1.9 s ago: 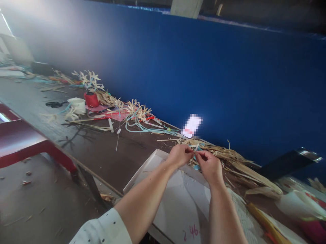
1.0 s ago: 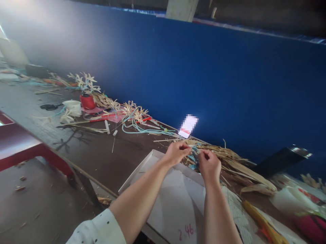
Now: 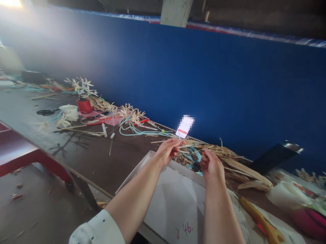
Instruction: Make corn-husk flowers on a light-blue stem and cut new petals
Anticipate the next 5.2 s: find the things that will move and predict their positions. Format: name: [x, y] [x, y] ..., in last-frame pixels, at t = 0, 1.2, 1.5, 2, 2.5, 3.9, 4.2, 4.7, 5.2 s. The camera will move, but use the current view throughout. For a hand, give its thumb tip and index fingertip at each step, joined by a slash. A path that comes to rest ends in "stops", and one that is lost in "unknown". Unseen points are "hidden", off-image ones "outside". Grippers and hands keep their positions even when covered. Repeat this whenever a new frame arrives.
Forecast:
small pale corn-husk petal strip: [184, 144] [189, 146] [189, 149] [196, 151] [196, 152] [191, 153] [191, 152] [188, 149] [186, 150]
left hand: [182, 141]/[180, 143] [189, 149]/[187, 151] [192, 153]/[188, 154] [192, 159]/[192, 159] [191, 162]/[191, 163] [190, 156]/[187, 161] [190, 153]/[188, 159] [189, 149]/[190, 153] [189, 151]/[186, 154]
right hand: [204, 149]/[205, 149] [194, 148]/[193, 145] [190, 148]/[189, 149] [197, 147]/[196, 149] [197, 148]/[198, 149] [195, 149]/[197, 150] [196, 149]/[196, 150] [190, 151]/[188, 153] [189, 151]/[187, 153]

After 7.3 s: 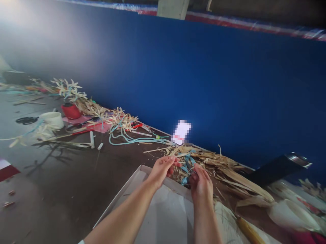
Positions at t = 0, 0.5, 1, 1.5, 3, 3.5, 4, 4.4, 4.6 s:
small pale corn-husk petal strip: [179, 162] [180, 162] [173, 154] [183, 168] [181, 164] [184, 169] [183, 167] [180, 162] [183, 170]
left hand: [176, 156]/[179, 161] [177, 158]/[175, 165] [167, 158]/[172, 152] [183, 169]/[182, 171] [182, 168]/[182, 175] [187, 173]/[187, 174] [181, 169]/[181, 176] [181, 166]/[182, 177] [184, 172]/[183, 182]
right hand: [195, 165]/[196, 166] [192, 165]/[192, 166] [191, 164]/[190, 166] [189, 165]/[187, 163] [185, 166]/[183, 162] [187, 165]/[189, 169] [185, 165]/[183, 167] [183, 166]/[181, 164] [185, 166]/[187, 172]

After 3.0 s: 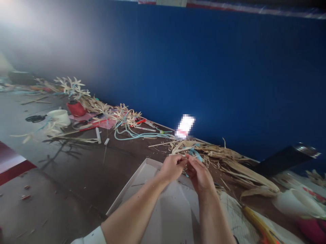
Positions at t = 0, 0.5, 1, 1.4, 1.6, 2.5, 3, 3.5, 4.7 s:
small pale corn-husk petal strip: [186, 157] [189, 160] [188, 159] [185, 155] [188, 161] [189, 160] [193, 162] stops
left hand: [187, 160]/[187, 166] [192, 164]/[192, 165] [186, 161]/[186, 168] [186, 158]/[187, 168] [190, 163]/[189, 173] [189, 167]/[191, 175] [191, 169]/[190, 176] [190, 168]/[187, 166] [188, 169]/[186, 168]
right hand: [190, 158]/[187, 154] [192, 157]/[194, 161] [190, 157]/[188, 159] [188, 158]/[186, 156] [190, 158]/[192, 163] [195, 158]/[190, 154] [201, 158]/[199, 156] [206, 157]/[206, 159] [202, 156]/[203, 161]

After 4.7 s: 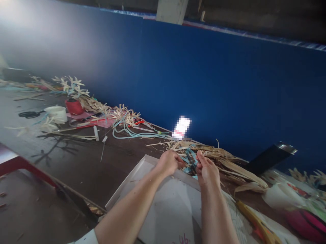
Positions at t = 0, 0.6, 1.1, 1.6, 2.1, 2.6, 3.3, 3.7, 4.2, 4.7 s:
small pale corn-husk petal strip: [191, 158] [186, 158] [187, 159] [189, 159] [185, 154] [186, 157] [184, 156] [185, 156] [187, 157] [188, 156]
right hand: [198, 151]/[199, 157] [202, 149]/[196, 149] [197, 151]/[196, 152] [200, 151]/[198, 161] [195, 152]/[192, 150] [196, 151]/[197, 155] [189, 153]/[188, 151] [192, 151]/[190, 152] [193, 151]/[194, 149] [190, 152]/[192, 152]

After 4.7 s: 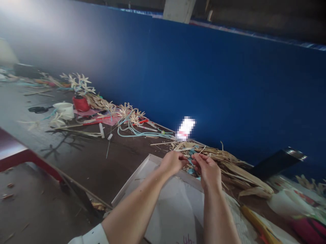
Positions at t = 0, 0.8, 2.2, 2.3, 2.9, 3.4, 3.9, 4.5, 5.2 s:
small pale corn-husk petal strip: [193, 157] [194, 151] [185, 152] [185, 152] [177, 147] [190, 155] [187, 153] [186, 152] [189, 155]
left hand: [188, 161]/[187, 162] [187, 155]/[188, 157] [185, 153]/[185, 157] [185, 153]/[185, 157] [177, 148]/[178, 144] [190, 155]/[190, 155] [188, 155]/[188, 155] [185, 153]/[186, 154] [189, 155]/[193, 155]
right hand: [195, 153]/[196, 153] [191, 156]/[192, 155] [189, 156]/[187, 152] [189, 156]/[186, 153] [189, 156]/[189, 155] [192, 154]/[193, 153] [189, 155]/[189, 154] [188, 155]/[188, 154] [190, 154]/[190, 153]

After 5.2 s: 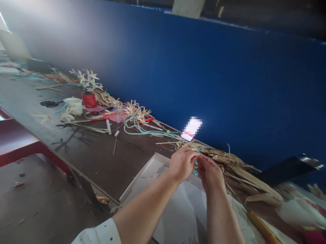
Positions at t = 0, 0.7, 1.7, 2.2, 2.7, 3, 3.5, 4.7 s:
small pale corn-husk petal strip: [197, 156] [194, 152] [192, 149] [192, 148] [196, 153] [196, 153] [199, 152] [202, 159]
left hand: [197, 157]/[201, 156] [194, 155]/[195, 155] [192, 153]/[193, 153] [192, 152]/[194, 153] [195, 156]/[195, 156] [195, 154]/[194, 154] [197, 161]/[197, 159] [199, 163]/[200, 162]
right hand: [198, 155]/[198, 154] [196, 155]/[194, 153] [196, 155]/[195, 151] [196, 155]/[196, 154] [198, 155]/[198, 154] [197, 155]/[197, 154] [203, 154]/[196, 154] [206, 153]/[204, 154]

